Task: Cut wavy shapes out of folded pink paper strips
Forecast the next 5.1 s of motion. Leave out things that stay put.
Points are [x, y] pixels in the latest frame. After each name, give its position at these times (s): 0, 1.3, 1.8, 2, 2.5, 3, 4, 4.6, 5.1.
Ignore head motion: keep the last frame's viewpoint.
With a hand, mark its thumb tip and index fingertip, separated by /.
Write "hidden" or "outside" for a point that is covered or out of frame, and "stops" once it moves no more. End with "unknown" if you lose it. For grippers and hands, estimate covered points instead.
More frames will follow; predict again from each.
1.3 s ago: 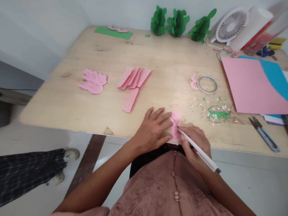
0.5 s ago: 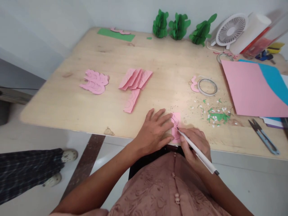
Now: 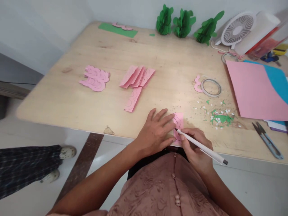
white pen: [202, 147] [200, 147] [200, 147] [200, 147] [203, 148] [201, 146] [203, 150] [205, 153] [206, 154]
right hand: [183, 135]/[180, 134] [183, 135]/[179, 135] [184, 135]/[180, 134] [184, 135]/[180, 135] [184, 135]/[181, 136] [183, 135]/[180, 136] [185, 137]/[183, 136] [187, 138]/[184, 137] [188, 140]/[185, 138]

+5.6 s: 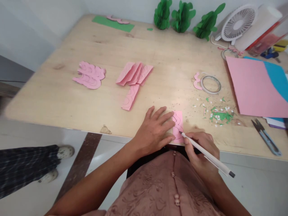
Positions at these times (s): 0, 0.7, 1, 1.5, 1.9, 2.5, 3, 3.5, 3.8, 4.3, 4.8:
white pen: [207, 154] [208, 155] [209, 156] [207, 155] [205, 155] [204, 153] [209, 156] [202, 163] [209, 158] [205, 154] [205, 154]
right hand: [188, 139]/[185, 139] [188, 140]/[186, 140] [187, 140]/[186, 141] [185, 141]/[184, 142] [184, 140]/[182, 142] [183, 140]/[180, 142] [187, 141]/[183, 136] [185, 143]/[179, 137] [186, 141]/[181, 138] [183, 140]/[180, 140] [182, 140]/[180, 140]

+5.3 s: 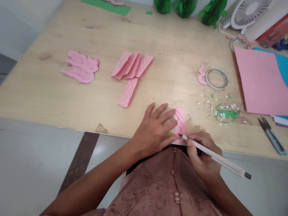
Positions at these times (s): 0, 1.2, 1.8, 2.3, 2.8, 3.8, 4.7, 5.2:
white pen: [216, 157] [212, 156] [218, 153] [217, 154] [217, 154] [211, 153] [221, 157] [202, 156]
right hand: [189, 140]/[187, 141] [186, 140]/[184, 141] [190, 138]/[188, 139] [190, 138]/[189, 140] [190, 138]/[189, 140] [186, 139]/[184, 141] [200, 139]/[197, 130] [194, 141]/[191, 132]

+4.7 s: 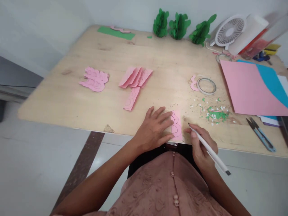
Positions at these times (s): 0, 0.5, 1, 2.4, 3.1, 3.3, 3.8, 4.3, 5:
white pen: [209, 149] [195, 150] [192, 150] [192, 103] [213, 86] [217, 84] [211, 89] [218, 88] [227, 87]
folded pink paper strip: [177, 125] [178, 128] [179, 130] [164, 102] [188, 78] [192, 79] [192, 82] [196, 81] [203, 78]
wavy pink paper cutout: [175, 125] [176, 128] [177, 130] [152, 110] hidden hidden hidden hidden [185, 97]
left hand: [173, 136]/[172, 125] [172, 135]/[176, 123] [172, 137]/[176, 128] [150, 103]/[151, 104] [176, 82]/[179, 82] [186, 87]/[190, 88] [187, 93]/[191, 95] [185, 91]/[189, 92] [177, 98]/[181, 97]
right hand: [192, 135]/[190, 127] [188, 138]/[184, 129] [186, 139]/[185, 130] [195, 97]/[188, 91] [204, 75]/[196, 73] [208, 72]/[199, 72] [195, 83]/[196, 78] [202, 79]/[202, 75] [215, 74]/[213, 71]

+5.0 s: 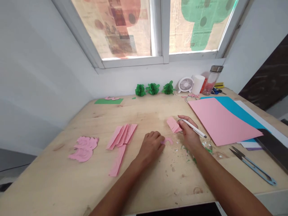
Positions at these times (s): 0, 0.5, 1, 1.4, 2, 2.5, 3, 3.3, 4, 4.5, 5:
white pen: [194, 128] [204, 125] [206, 126] [207, 126] [209, 127] [210, 126] [211, 126] [211, 126] [209, 128] [199, 132] [187, 136]
folded pink paper strip: [174, 125] [179, 121] [179, 121] [180, 121] [182, 122] [183, 120] [183, 121] [183, 120] [182, 122] [176, 126] [168, 129]
wavy pink paper cutout: [168, 141] [168, 142] [167, 134] [166, 132] [166, 130] [165, 128] [164, 129] [164, 130] [163, 131] [167, 128] hidden
wavy pink paper cutout: [175, 129] [175, 129] [175, 129] [175, 129] [175, 129] [175, 129] [173, 130] [172, 130] [169, 132] [171, 135] hidden
left hand: [162, 144]/[164, 142] [167, 140]/[166, 142] [167, 132]/[168, 133] [171, 133]/[170, 134] [174, 131]/[174, 136] [165, 131]/[165, 133] [179, 137]/[178, 130] [179, 134]/[176, 132] [165, 133]/[165, 137] [170, 135]/[173, 137] [168, 131]/[167, 135]
right hand: [180, 121]/[179, 117] [187, 118]/[186, 114] [188, 118]/[186, 114] [188, 118]/[187, 114] [189, 119]/[187, 114] [191, 118]/[189, 114] [191, 118]/[189, 114] [191, 118]/[190, 114] [189, 119]/[188, 115] [182, 122]/[182, 118] [173, 127]/[171, 123]

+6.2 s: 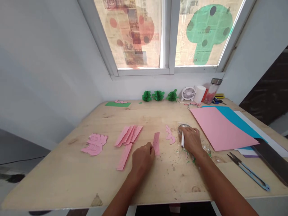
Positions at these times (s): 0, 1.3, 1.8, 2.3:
white pen: [183, 139] [193, 128] stops
right hand: [181, 135]/[180, 131] [191, 136]/[185, 130] [196, 160]/[188, 153] [188, 160]/[183, 149]

